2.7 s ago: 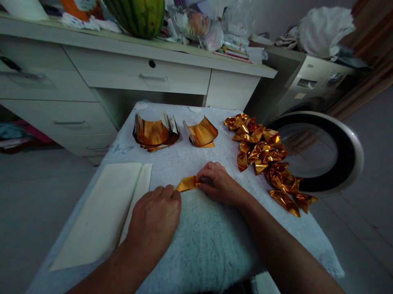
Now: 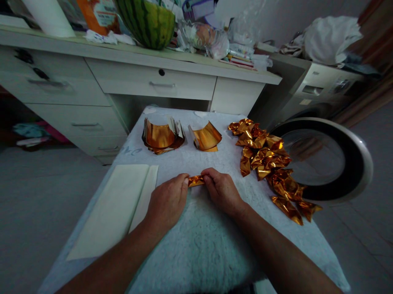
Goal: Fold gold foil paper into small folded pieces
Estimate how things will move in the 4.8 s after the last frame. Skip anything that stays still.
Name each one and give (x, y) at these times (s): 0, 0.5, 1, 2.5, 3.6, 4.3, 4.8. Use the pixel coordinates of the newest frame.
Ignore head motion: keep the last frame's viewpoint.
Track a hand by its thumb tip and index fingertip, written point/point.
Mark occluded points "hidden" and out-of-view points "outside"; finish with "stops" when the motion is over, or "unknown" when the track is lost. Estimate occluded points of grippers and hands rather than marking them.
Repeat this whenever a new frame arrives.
folded gold foil piece: (196, 180) (195, 181) (195, 182) (193, 182) (192, 178) (219, 153) (254, 148)
left hand: (187, 180)/(191, 180) (185, 181)/(190, 180) (183, 181)/(187, 181) (183, 181)/(188, 179) (182, 177)/(188, 174) (189, 181)/(186, 164) (190, 186)/(190, 168)
right hand: (205, 177)/(200, 180) (205, 176)/(204, 181) (204, 178)/(202, 182) (204, 179)/(201, 178) (204, 180)/(201, 182) (227, 162)/(232, 160) (252, 149)/(258, 150)

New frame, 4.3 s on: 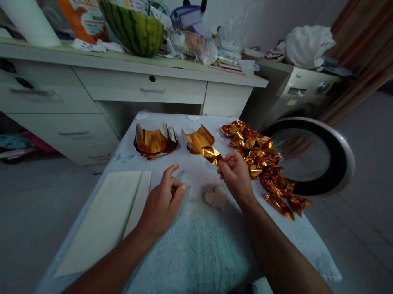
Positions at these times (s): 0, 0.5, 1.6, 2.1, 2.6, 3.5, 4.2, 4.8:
folded gold foil piece: (212, 155) (245, 148) hidden hidden hidden hidden hidden hidden
gold foil sheet: (198, 139) (198, 139) (198, 139) (198, 137) (196, 138) (197, 138) (194, 175) (199, 183)
left hand: (183, 185)/(179, 167) (184, 190)/(184, 172) (189, 200)/(197, 199) (191, 185)/(198, 180) (191, 189)/(198, 184) (190, 187)/(195, 182) (189, 190)/(179, 161) (194, 195)/(194, 198)
right hand: (220, 163)/(225, 161) (243, 150)/(249, 150) (193, 172)/(191, 169) (194, 153)/(194, 147) (195, 150)/(194, 152) (200, 148)/(197, 150) (204, 185)/(206, 190) (213, 172)/(213, 173)

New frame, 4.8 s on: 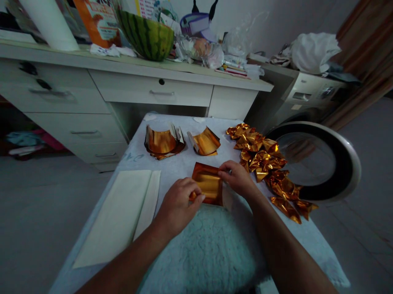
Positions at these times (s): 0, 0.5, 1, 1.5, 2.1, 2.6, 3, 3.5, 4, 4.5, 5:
gold foil sheet: (208, 184) (200, 171) (206, 181) (208, 192) (203, 190) (205, 194) (208, 191) stops
left hand: (202, 195)/(201, 198) (192, 181)/(181, 160) (199, 194)/(197, 168) (200, 199)/(199, 203) (193, 189)/(193, 180) (194, 189)/(199, 177) (198, 184)/(200, 186) (200, 185)/(201, 187) stops
right hand: (219, 173)/(219, 175) (223, 168)/(223, 166) (223, 188)/(220, 183) (213, 186)/(214, 188) (212, 186)/(210, 175) (213, 186)/(213, 183) (214, 181)/(215, 181) (213, 179)/(218, 185) (215, 178)/(215, 182) stops

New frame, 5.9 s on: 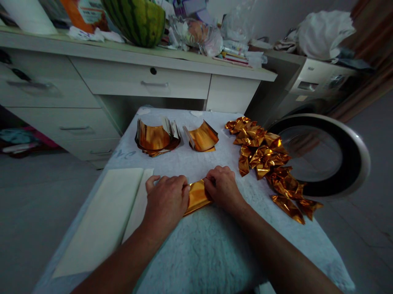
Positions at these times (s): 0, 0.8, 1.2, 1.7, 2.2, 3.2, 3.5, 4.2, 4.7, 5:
left hand: (186, 187)/(187, 191) (190, 192)/(198, 193) (197, 199)/(196, 196) (182, 211)/(199, 200) (173, 229)/(191, 217) (172, 235)/(185, 224) (183, 224)/(195, 216) (194, 216)/(197, 208) (193, 210)/(197, 211) (191, 206)/(195, 211)
right hand: (206, 179)/(207, 184) (206, 180)/(206, 178) (205, 183)/(201, 185) (203, 193)/(202, 185) (191, 207)/(200, 185) (214, 193)/(200, 184) (206, 203)/(202, 179) (212, 204)/(209, 200) (211, 200)/(207, 204) (211, 204)/(208, 202)

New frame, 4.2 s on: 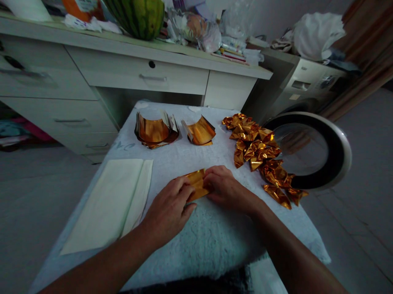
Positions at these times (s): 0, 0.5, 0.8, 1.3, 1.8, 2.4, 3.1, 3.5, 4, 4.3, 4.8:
left hand: (191, 203)/(195, 196) (191, 197)/(194, 199) (189, 194)/(193, 198) (186, 192)/(186, 196) (183, 190)/(181, 197) (182, 190)/(178, 196) stops
right hand: (209, 193)/(206, 189) (207, 189)/(204, 192) (208, 193)/(205, 190) (206, 185)/(206, 188) (206, 183)/(209, 185) (206, 183)/(209, 185) (208, 184)/(210, 185) (207, 183)/(210, 185) (207, 182)/(209, 185) (208, 181)/(209, 181) (205, 183)/(203, 188)

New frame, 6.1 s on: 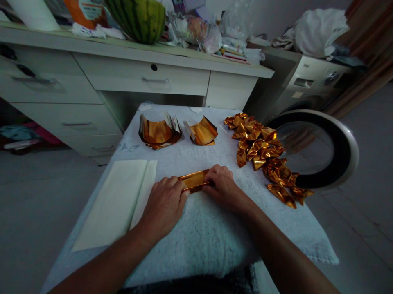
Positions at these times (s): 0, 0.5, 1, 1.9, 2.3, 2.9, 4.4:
left hand: (186, 190)/(185, 195) (186, 188)/(184, 194) (186, 189)/(184, 193) (189, 199)/(197, 196) (189, 199)/(197, 196) (177, 210)/(187, 201) (170, 212)/(183, 199)
right hand: (204, 187)/(205, 186) (203, 183)/(205, 185) (204, 184)/(205, 184) (209, 179)/(216, 177) (203, 186)/(198, 190) (190, 190)/(198, 182) (204, 189)/(203, 189)

